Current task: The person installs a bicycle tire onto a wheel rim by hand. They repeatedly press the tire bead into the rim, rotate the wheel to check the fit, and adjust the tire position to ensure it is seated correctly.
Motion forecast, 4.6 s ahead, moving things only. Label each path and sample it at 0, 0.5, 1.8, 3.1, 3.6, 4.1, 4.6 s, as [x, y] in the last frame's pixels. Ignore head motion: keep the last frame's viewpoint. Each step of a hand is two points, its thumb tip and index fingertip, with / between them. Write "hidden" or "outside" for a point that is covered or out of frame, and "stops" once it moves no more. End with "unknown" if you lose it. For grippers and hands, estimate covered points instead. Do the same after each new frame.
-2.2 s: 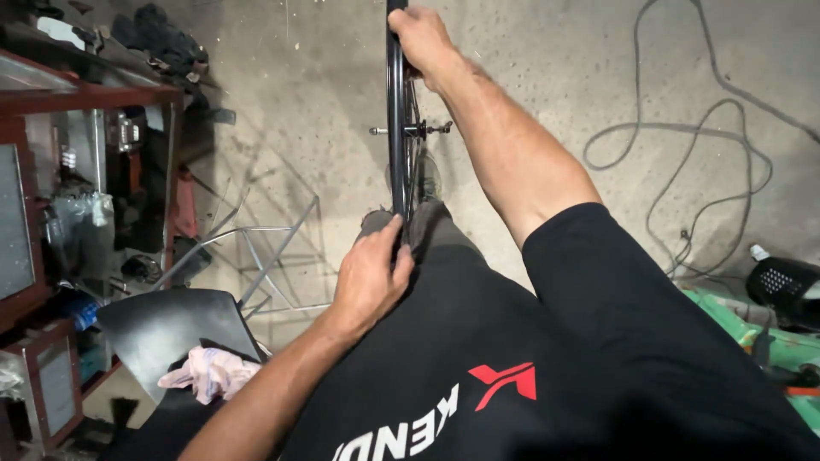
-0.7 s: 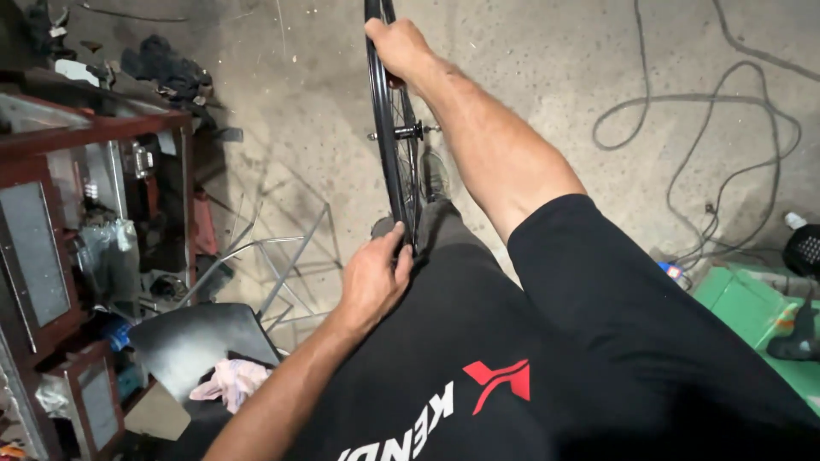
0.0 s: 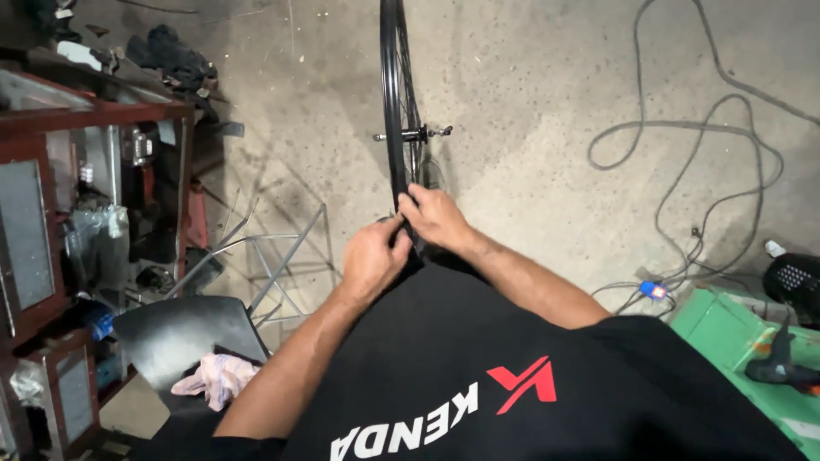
small roll of black tape: [393, 238] hidden [383, 110] [399, 227] [398, 253] [396, 243] [395, 233]
left hand: [407, 234]/[404, 218] [409, 222]/[400, 195] [398, 105]/[368, 59] [410, 225]/[409, 208] [408, 250]/[403, 223] [404, 244]/[400, 220] [410, 225]/[400, 201]
right hand: [399, 197]/[413, 206] [395, 53]/[393, 73] [388, 39]/[386, 58] [400, 187]/[408, 179] [396, 37]/[399, 57] [393, 43]/[390, 59] [408, 25]/[403, 44]

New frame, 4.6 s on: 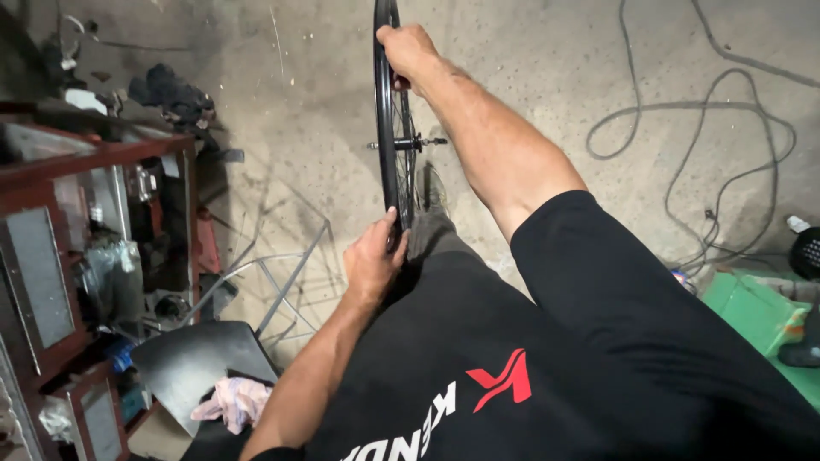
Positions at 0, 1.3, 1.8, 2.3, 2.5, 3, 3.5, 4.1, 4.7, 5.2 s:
black spoked bicycle wheel: [397, 143] [29, 295] [132, 231] [328, 221] [361, 214] [375, 195] [368, 187] [365, 181] stops
small roll of black tape: [391, 243] outside outside [304, 219] [334, 196] [338, 165] [361, 210] [384, 254] [374, 263] [389, 273]
left hand: [406, 233]/[393, 210] outside outside [319, 225]/[304, 201] [348, 202]/[335, 181] [349, 173]/[334, 147] [388, 272]/[383, 249] [394, 255]/[388, 237] [381, 262]/[373, 240] [395, 268]/[390, 244]
right hand: [384, 36]/[381, 54] [336, 110]/[327, 134] [388, 116]/[376, 122] [313, 152]/[317, 148] [342, 143]/[348, 153] [344, 121]/[350, 132] [342, 114]/[339, 125] [371, 221]/[380, 212] [341, 97]/[338, 111] [328, 106]/[336, 113]

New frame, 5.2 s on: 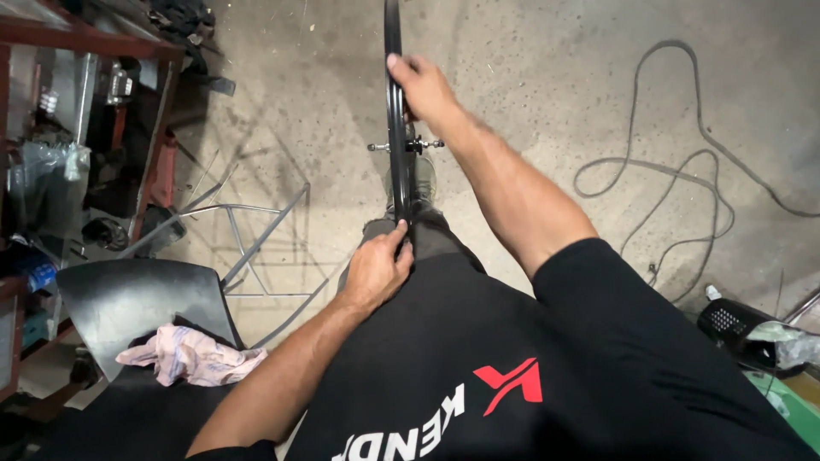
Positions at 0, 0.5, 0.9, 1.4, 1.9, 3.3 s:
black spoked bicycle wheel: [401, 146] [410, 129] [422, 140] [415, 138] [440, 133] [438, 134]
small roll of black tape: [398, 250] [405, 189] [414, 234] [403, 245] [433, 106] [400, 230]
left hand: [408, 247]/[405, 221] [418, 185]/[411, 164] [425, 235]/[418, 203] [413, 239]/[411, 213] [444, 104]/[446, 76] [414, 234]/[406, 210]
right hand: [393, 58]/[391, 69] [402, 137]/[407, 116] [421, 25]/[417, 44] [409, 85]/[421, 63] [430, 59]/[430, 77] [402, 187]/[413, 189]

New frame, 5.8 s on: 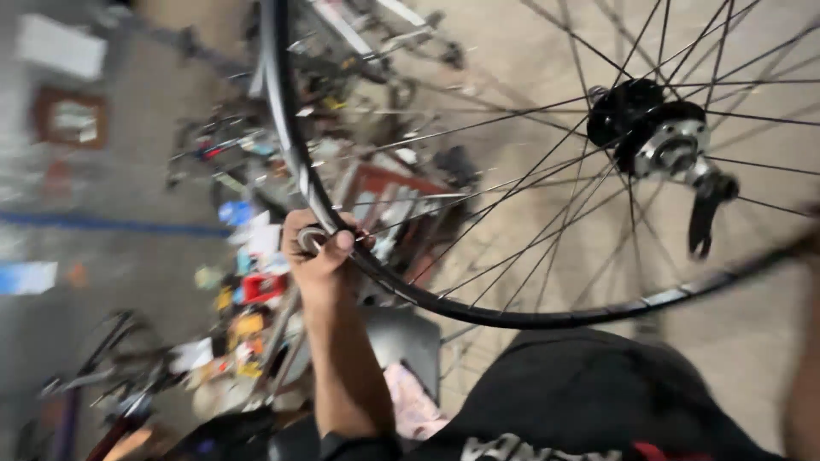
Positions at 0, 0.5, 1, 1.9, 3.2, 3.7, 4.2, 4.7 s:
black spoked bicycle wheel: [628, 128] [644, 232] [637, 259] [630, 252] [624, 249] [560, 217] [494, 212] [427, 241]
small roll of black tape: [314, 239] [640, 215] [629, 229] [608, 337] [477, 314] [369, 282] [299, 254] [295, 251]
left hand: [352, 237]/[328, 221] [658, 223]/[650, 204] [635, 232]/[635, 223] [620, 333]/[621, 323] [474, 297]/[475, 296] [370, 276]/[365, 275] [310, 252]/[303, 247] [350, 233]/[357, 236]
right hand: [816, 169]/[812, 155] [673, 195]/[660, 200] [625, 214]/[627, 223] [625, 197]/[618, 207] [605, 283]/[613, 262] [596, 225]/[597, 213] [516, 209]/[520, 212] [445, 229]/[454, 228]

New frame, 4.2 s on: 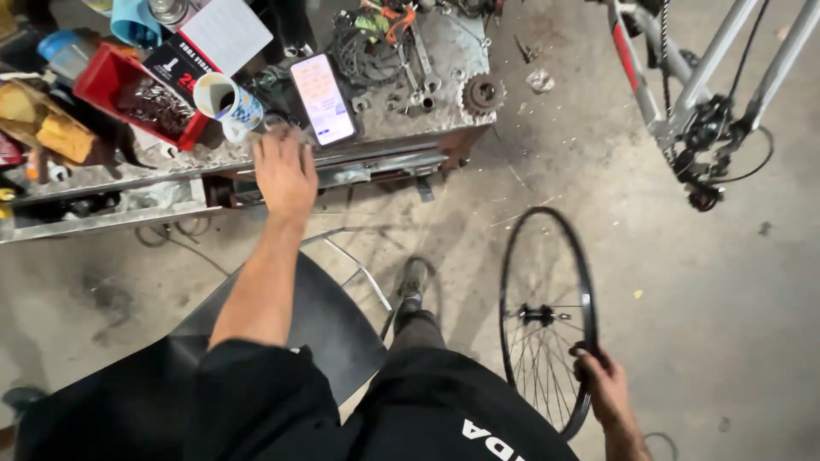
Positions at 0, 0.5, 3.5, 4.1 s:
black spoked bicycle wheel: [545, 316] [480, 300] [676, 297] [613, 300]
left hand: [303, 145]/[296, 127] [433, 236]/[438, 249] [515, 183]/[505, 203] [457, 205]/[454, 211]
right hand: [580, 352]/[572, 349] [536, 338]/[541, 341] outside [640, 301]/[633, 320]

